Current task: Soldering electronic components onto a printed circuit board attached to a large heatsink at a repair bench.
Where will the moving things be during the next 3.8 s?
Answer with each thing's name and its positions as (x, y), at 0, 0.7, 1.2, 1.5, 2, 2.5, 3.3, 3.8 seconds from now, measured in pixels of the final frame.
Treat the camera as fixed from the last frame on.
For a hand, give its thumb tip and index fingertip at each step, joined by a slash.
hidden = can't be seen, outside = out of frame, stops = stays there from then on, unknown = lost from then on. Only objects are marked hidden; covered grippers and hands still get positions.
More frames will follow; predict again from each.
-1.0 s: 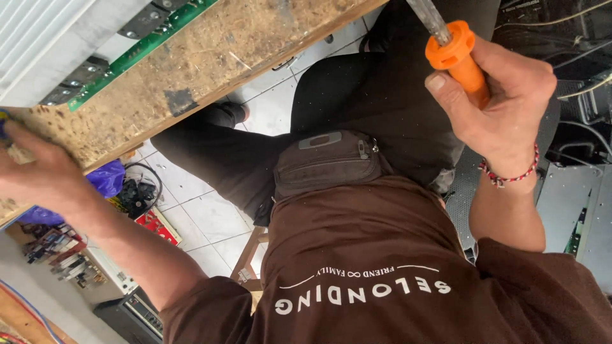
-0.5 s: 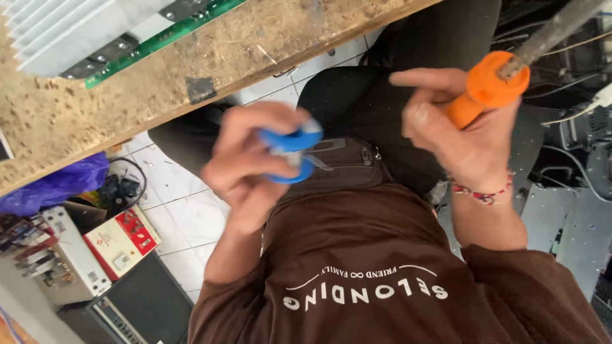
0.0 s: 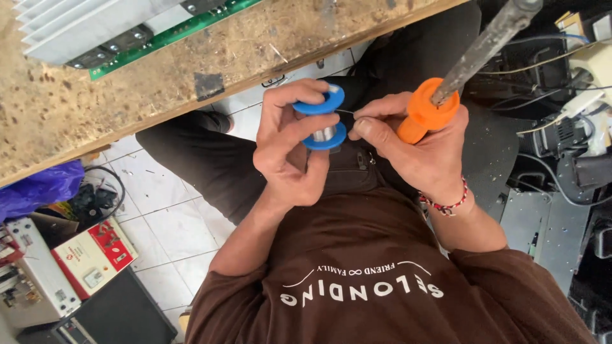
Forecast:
soldering iron with orange handle: (435, 102) (410, 110) (478, 75) (515, 28) outside outside outside outside
blue spool of solder wire: (321, 118) (318, 136) (321, 150) (276, 126) (278, 81) (273, 77) (279, 80) (280, 77)
left hand: (315, 132)/(336, 121) (312, 126)/(310, 113) (342, 136)/(356, 127) (282, 82)/(287, 74) (272, 40)/(286, 31) (270, 31)/(278, 18) (270, 38)/(280, 20) (264, 44)/(279, 20)
right hand: (359, 120)/(359, 116) (346, 131)/(357, 138) (396, 104)/(403, 118) (518, 58)/outside (509, 24)/outside (504, 9)/outside outside outside/(528, 3)

